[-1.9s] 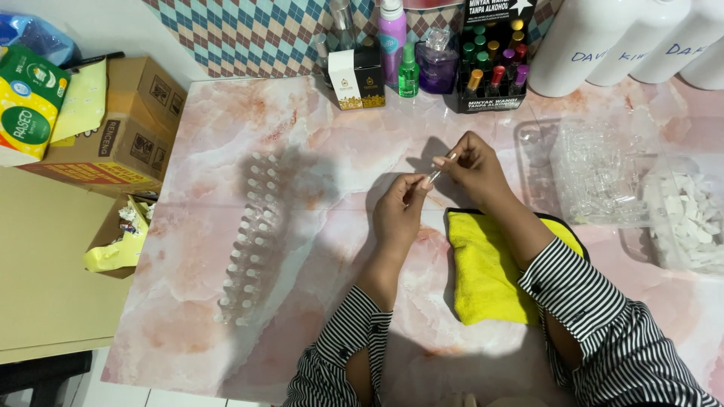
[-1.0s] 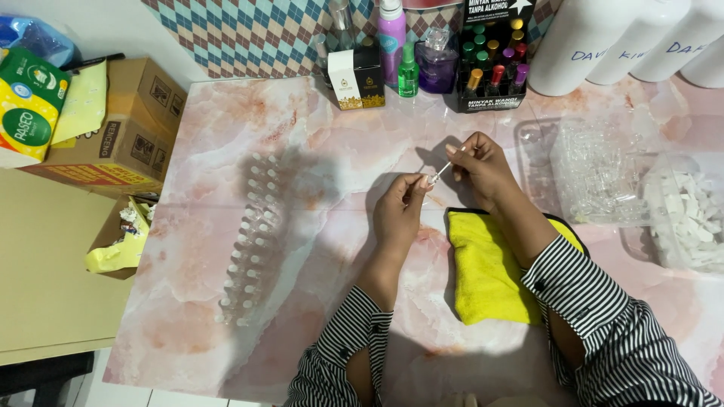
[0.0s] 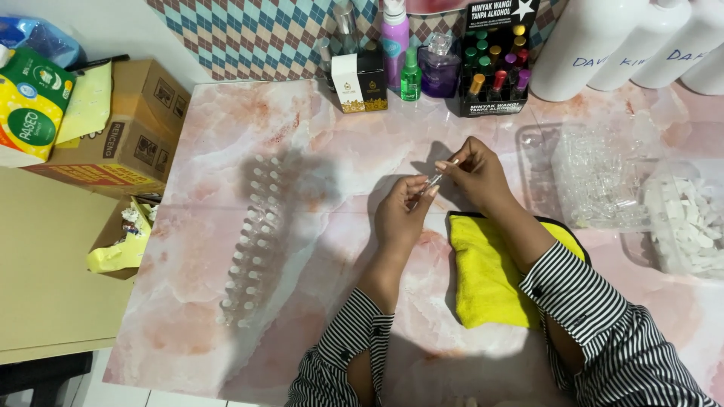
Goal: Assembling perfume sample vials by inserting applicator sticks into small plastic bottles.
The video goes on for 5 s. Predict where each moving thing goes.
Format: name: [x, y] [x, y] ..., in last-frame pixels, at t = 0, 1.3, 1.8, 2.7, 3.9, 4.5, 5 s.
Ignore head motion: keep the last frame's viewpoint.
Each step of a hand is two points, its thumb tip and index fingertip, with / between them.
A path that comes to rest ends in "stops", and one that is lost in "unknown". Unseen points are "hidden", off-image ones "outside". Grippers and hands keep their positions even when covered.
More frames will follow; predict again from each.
right hand: [437, 161]/[454, 161] [462, 145]/[478, 151] [456, 148]/[473, 154] [438, 165]/[453, 165] [448, 154]/[466, 158] [456, 149]/[473, 156] [438, 162]/[455, 162]

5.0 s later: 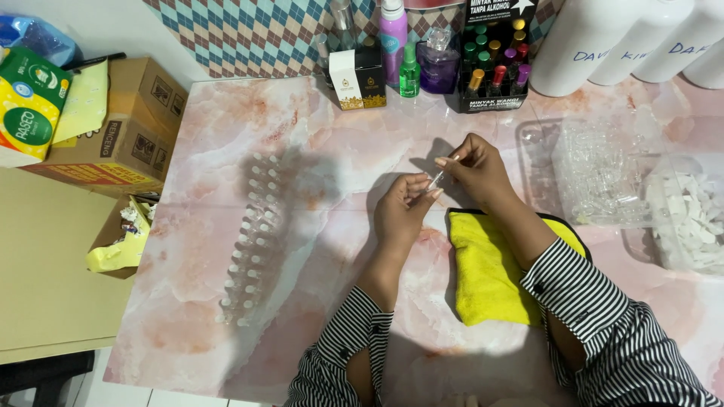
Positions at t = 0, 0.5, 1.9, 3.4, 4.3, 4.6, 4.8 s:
right hand: [437, 159]/[455, 159] [438, 159]/[456, 161] [437, 161]/[455, 162] [438, 161]/[455, 161] [444, 157]/[461, 159] [452, 152]/[469, 155] [442, 159]/[460, 161]

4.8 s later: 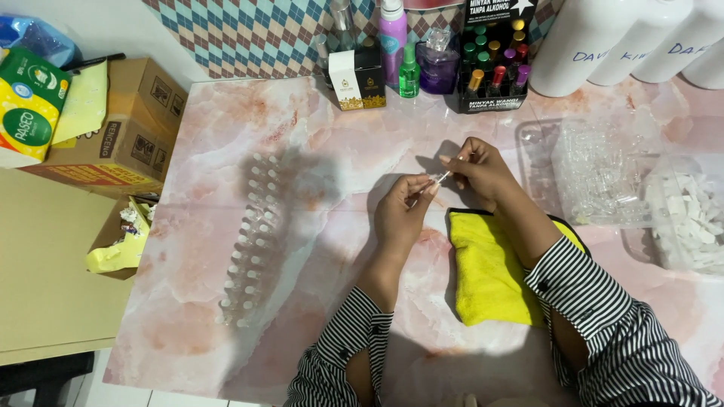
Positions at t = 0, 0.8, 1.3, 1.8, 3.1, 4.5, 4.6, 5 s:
left hand: [437, 189]/[431, 180] [428, 182]/[429, 179] [419, 177]/[429, 183] [437, 186]/[433, 183] [428, 180]/[436, 189] [421, 175]/[434, 192] [418, 175]/[434, 194] [426, 177]/[434, 190]
right hand: [441, 160]/[460, 161] [443, 158]/[460, 160] [443, 155]/[460, 158] [447, 152]/[462, 155] [450, 145]/[466, 152] [441, 157]/[456, 160] stops

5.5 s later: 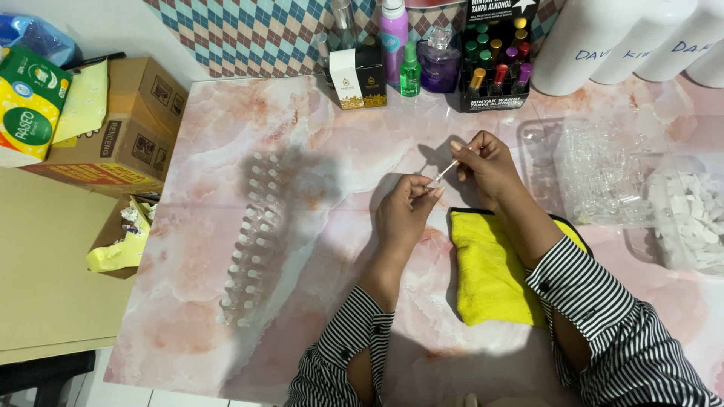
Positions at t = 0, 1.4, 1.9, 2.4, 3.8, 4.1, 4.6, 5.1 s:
small clear sample vial: [431, 184] [436, 181] [433, 183] [440, 185] [686, 270] [692, 278] [638, 267] [417, 216]
white vial cap with applicator: hidden hidden hidden hidden hidden [687, 198] [721, 223] [476, 207]
left hand: [440, 193]/[428, 186] [436, 187]/[430, 184] [440, 194]/[430, 185] [441, 196]/[433, 187] [681, 285]/[685, 269] [690, 287]/[687, 273] [625, 280]/[633, 265] [416, 225]/[411, 213]
right hand: [451, 143]/[466, 152] [439, 155]/[455, 161] [444, 153]/[462, 157] [443, 166]/[453, 155] [653, 232]/[643, 208] [689, 209]/[697, 200] outside [474, 222]/[478, 195]

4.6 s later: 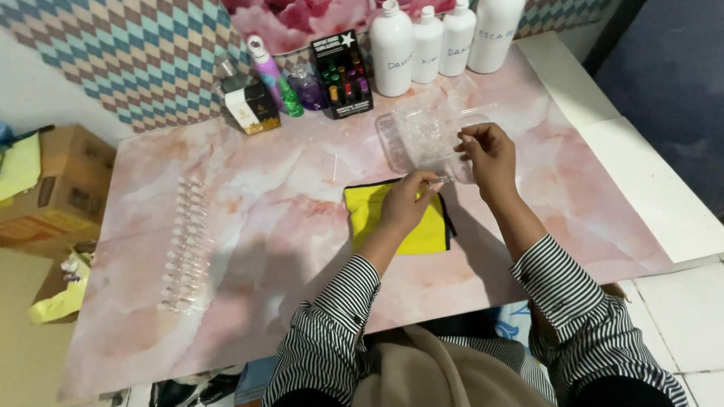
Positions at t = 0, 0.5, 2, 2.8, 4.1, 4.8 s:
small clear sample vial: [439, 181] [312, 192] [315, 188] [312, 190] hidden [222, 179]
white vial cap with applicator: [463, 138] [347, 172] [331, 176] [321, 185] hidden [219, 175]
left hand: [435, 192]/[436, 181] [306, 201]/[300, 192] [304, 198]/[298, 191] [298, 200]/[294, 193] [217, 202]/[215, 199] [203, 198]/[195, 202]
right hand: [466, 138]/[466, 133] [340, 184]/[338, 165] [316, 176]/[325, 168] [304, 184]/[308, 190] [241, 190]/[239, 174] [199, 188]/[197, 177]

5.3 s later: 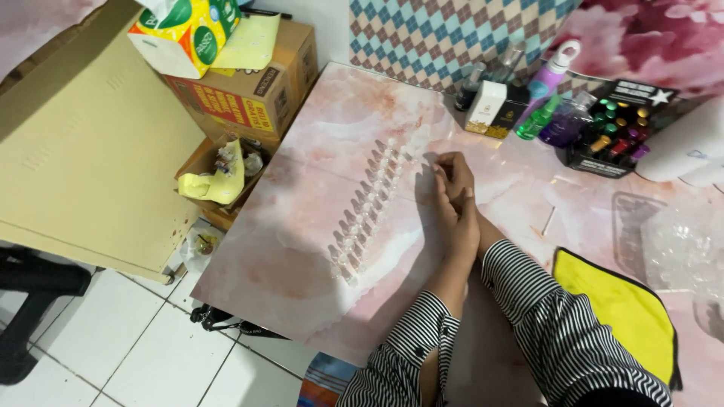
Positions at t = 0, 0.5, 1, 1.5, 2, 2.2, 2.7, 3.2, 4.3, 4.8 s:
thin white swab stick: [549, 220] [549, 220] [549, 220] [549, 220] [549, 220] [549, 220] [549, 220] [551, 216] [578, 218] [570, 219]
small clear sample vial: hidden hidden hidden hidden outside outside outside [542, 182] [576, 209] [579, 210]
left hand: [468, 183]/[434, 170] [530, 226]/[517, 199] [612, 275]/[626, 266] outside outside outside [682, 250]/[678, 227] [544, 186]/[539, 179] [584, 216]/[580, 203] [586, 216]/[582, 204]
right hand: [435, 163]/[440, 159] [481, 226]/[487, 206] [659, 252]/[661, 235] [693, 265]/[692, 243] outside outside outside [571, 226]/[569, 214] [613, 207]/[630, 204] [603, 209]/[619, 210]

